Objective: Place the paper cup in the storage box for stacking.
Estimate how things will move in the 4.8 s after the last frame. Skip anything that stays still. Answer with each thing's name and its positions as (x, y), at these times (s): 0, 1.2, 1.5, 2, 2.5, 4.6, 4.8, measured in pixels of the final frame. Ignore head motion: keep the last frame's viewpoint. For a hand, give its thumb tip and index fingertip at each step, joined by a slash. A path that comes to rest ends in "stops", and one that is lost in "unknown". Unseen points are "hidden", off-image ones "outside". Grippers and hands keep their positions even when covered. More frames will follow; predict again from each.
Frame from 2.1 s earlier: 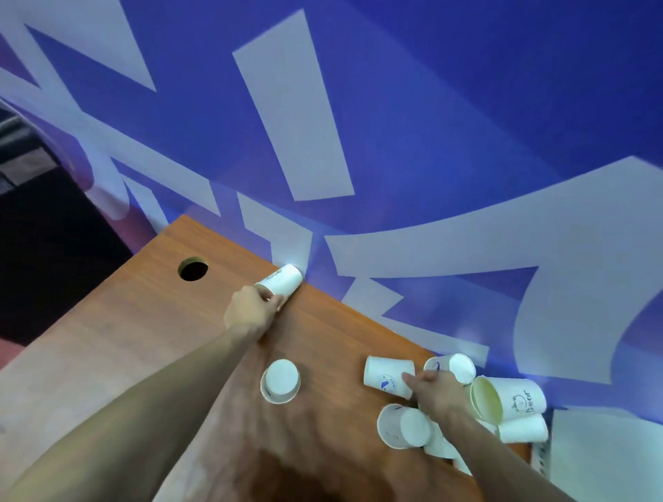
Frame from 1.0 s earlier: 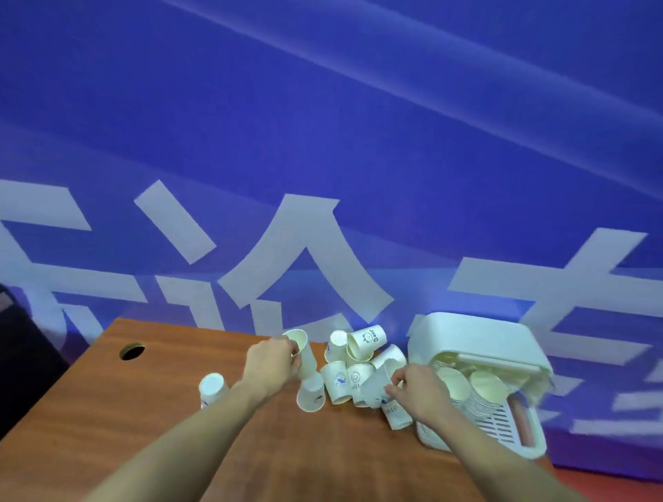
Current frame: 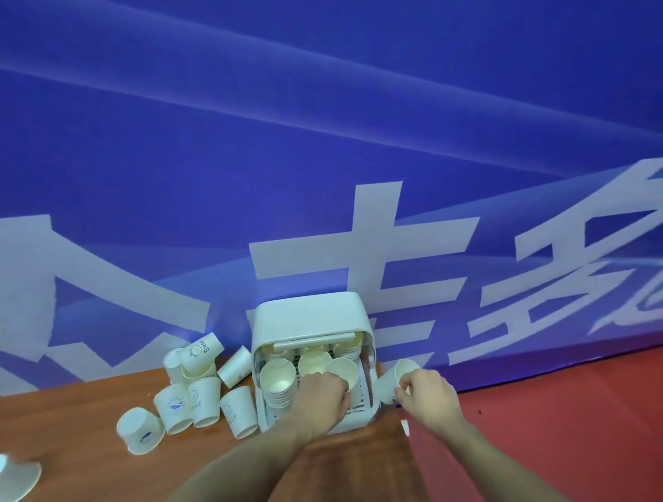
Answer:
white paper cup: (342, 374) (353, 391) hidden hidden hidden hidden hidden
white paper cup with blue logo: (396, 381) (364, 378) (357, 387) stops
white paper cup: (15, 478) (15, 478) (15, 478) (15, 478) (15, 478) (5, 468) (16, 478)
white paper cup with blue logo: (140, 431) (140, 431) (140, 431) (140, 431) (140, 431) (130, 459) (131, 468)
left hand: (344, 391)/(336, 397) (325, 414)/(310, 418) (278, 420)/(265, 422) (180, 454)/(178, 428) outside outside (7, 479)/(4, 469)
right hand: (399, 388)/(409, 400) (370, 386)/(371, 390) (365, 399)/(357, 393) (270, 444)/(265, 424) (127, 467)/(96, 413) (112, 460)/(125, 431) (111, 474)/(132, 442)

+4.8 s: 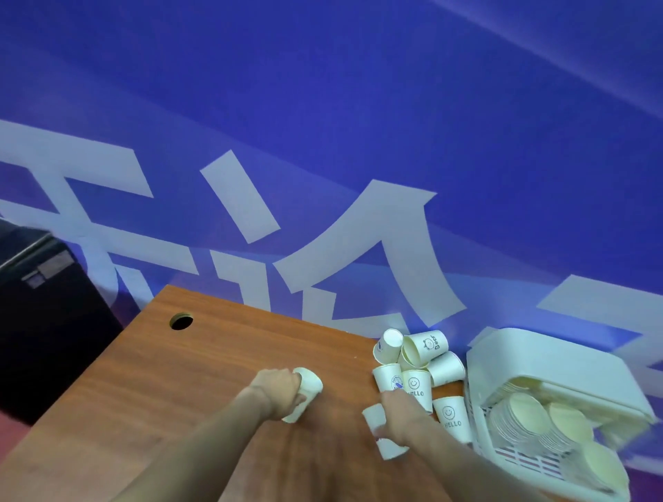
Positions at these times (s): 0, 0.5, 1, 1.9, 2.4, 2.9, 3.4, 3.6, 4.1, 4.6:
white paper cup: (302, 393) (404, 441) (561, 488) (624, 464) (632, 474) (622, 477) hidden hidden hidden hidden
white paper cup with blue logo: (383, 432) (462, 469) outside outside outside (626, 460) (611, 465) stops
left hand: (303, 392)/(291, 380) (398, 443)/(388, 435) outside/(536, 494) (616, 477)/(601, 474) (633, 495)/(597, 472) (597, 501)/(574, 474) (589, 500)/(565, 476) outside/(545, 483) (457, 460)/(440, 411) (388, 384)/(379, 373)
right hand: (374, 431)/(382, 407) (470, 471)/(479, 473) outside outside outside (647, 480)/(645, 484) (637, 486)/(632, 478) (616, 489)/(618, 496) (510, 465)/(499, 430) (440, 399)/(440, 384)

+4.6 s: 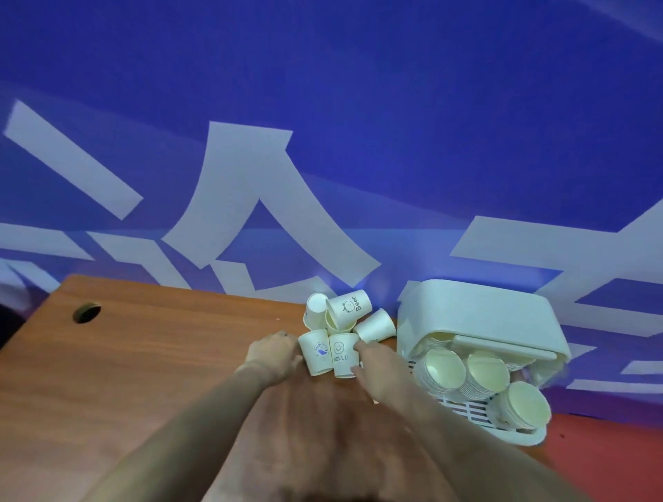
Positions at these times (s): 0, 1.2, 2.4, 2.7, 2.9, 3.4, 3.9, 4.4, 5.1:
white paper cup with blue logo: (316, 352) (325, 390) (552, 402) (546, 392) (529, 399) (533, 398) (532, 407) hidden hidden
white HELLO paper cup: (345, 355) (357, 381) (594, 453) (586, 450) (578, 444) (592, 422) (546, 393) (520, 393) (518, 392)
left hand: (301, 354)/(296, 343) (327, 393)/(320, 391) (555, 418)/(532, 419) (552, 411)/(530, 411) (511, 413)/(506, 412) (518, 407)/(513, 401) (506, 435)/(490, 423) (489, 432)/(478, 426) (443, 442)/(433, 433)
right hand: (352, 364)/(356, 347) (359, 390)/(369, 393) (628, 470)/(626, 472) (616, 460)/(614, 467) (603, 450)/(601, 455) (615, 435)/(617, 453) (570, 460)/(594, 466) (559, 426)/(544, 423) (492, 432)/(498, 430)

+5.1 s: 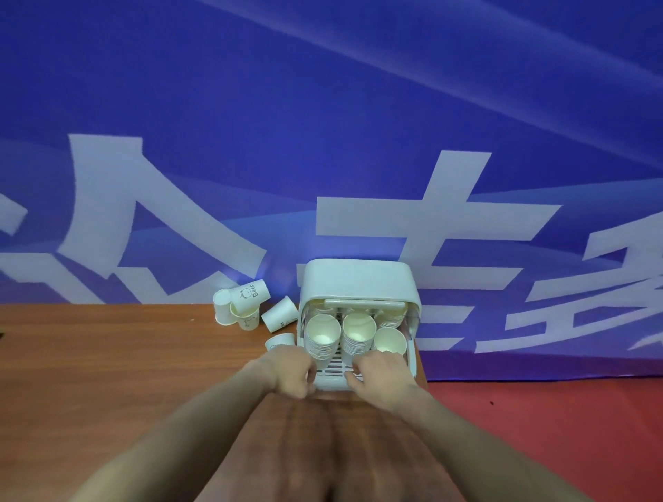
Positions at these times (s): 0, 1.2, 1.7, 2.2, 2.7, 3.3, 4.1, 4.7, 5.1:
white paper cup with cartoon print: (250, 295) (250, 295) (252, 292) (253, 302) (296, 327) (427, 357) (444, 352) (408, 332) (393, 341)
white paper cup: (248, 317) (248, 317) (242, 316) (234, 311) (244, 330) (381, 348) (396, 340) (391, 344) hidden
left hand: (312, 385)/(308, 382) (213, 335)/(214, 304) (223, 315)/(229, 317) (212, 317)/(219, 318) (235, 337)/(226, 341) (377, 364)/(361, 363) (384, 352)/(381, 351) (380, 355)/(368, 352) (366, 357)/(355, 356)
right hand: (347, 368)/(359, 368) (249, 321)/(238, 307) (255, 306)/(247, 297) (271, 338)/(263, 328) (290, 352)/(300, 363) (422, 393)/(437, 400) (450, 383)/(460, 386) (416, 362)/(424, 368) (415, 392)/(415, 383)

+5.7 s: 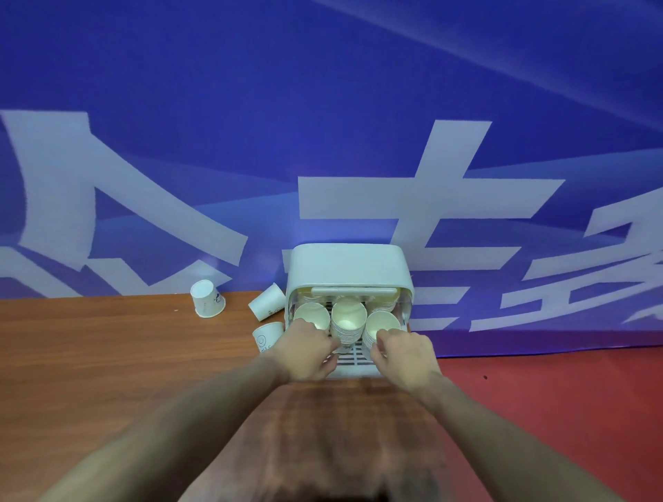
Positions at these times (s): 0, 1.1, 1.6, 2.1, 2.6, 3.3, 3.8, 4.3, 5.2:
white paper cup with blue logo: (207, 298) (207, 298) (205, 293) (202, 296) (210, 314) (232, 339) (343, 335) (390, 325) (389, 329)
white HELLO paper cup: (268, 336) (268, 336) (268, 336) (262, 348) (249, 343) (276, 369) (369, 369) (429, 366) (441, 325)
left hand: (336, 353)/(324, 349) (165, 346)/(204, 313) (203, 311)/(233, 299) (210, 306)/(227, 297) (206, 321)/(211, 310) (223, 346)/(212, 350) (340, 353)/(319, 363) (394, 342)/(382, 347) (386, 340)/(378, 329)
right hand: (376, 340)/(384, 346) (234, 346)/(231, 310) (256, 336)/(258, 312) (260, 328)/(263, 328) (243, 342)/(252, 333) (277, 369)/(290, 372) (376, 373)/(387, 378) (438, 371)/(446, 376) (434, 340)/(449, 353)

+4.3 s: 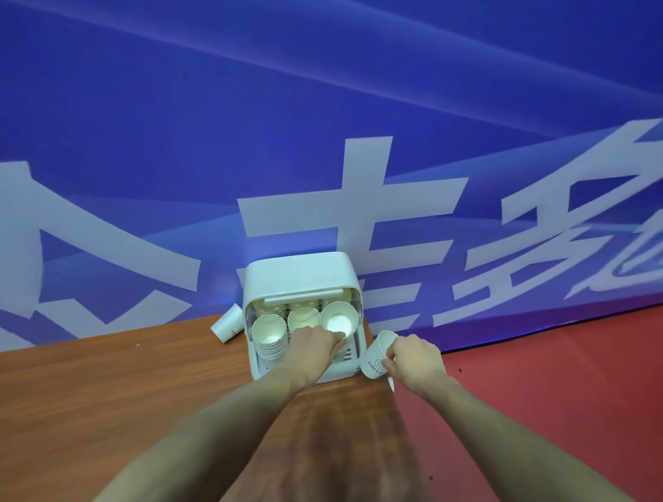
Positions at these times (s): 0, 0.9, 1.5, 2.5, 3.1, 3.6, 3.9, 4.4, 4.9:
white paper cup with blue logo: (339, 322) (340, 327) (331, 336) hidden hidden hidden hidden hidden hidden
white HELLO paper cup: (378, 354) (381, 313) (345, 320) (338, 325) stops
white paper cup: (229, 323) (229, 323) (229, 323) (229, 323) (229, 323) (225, 324) (231, 327) (211, 354) (215, 347)
left hand: (342, 336)/(334, 343) (337, 337)/(331, 329) (307, 362)/(299, 345) (260, 374)/(246, 366) (137, 366)/(125, 331) (164, 346)/(164, 320) (174, 344)/(175, 322) (170, 357)/(163, 331) (179, 359)/(175, 322)
right hand: (385, 356)/(394, 360) (377, 329)/(389, 336) (352, 334)/(354, 341) (268, 354)/(291, 356) (167, 359)/(189, 310) (202, 323)/(228, 300) (217, 318)/(234, 305) (205, 338)/(219, 331) (203, 346)/(214, 342)

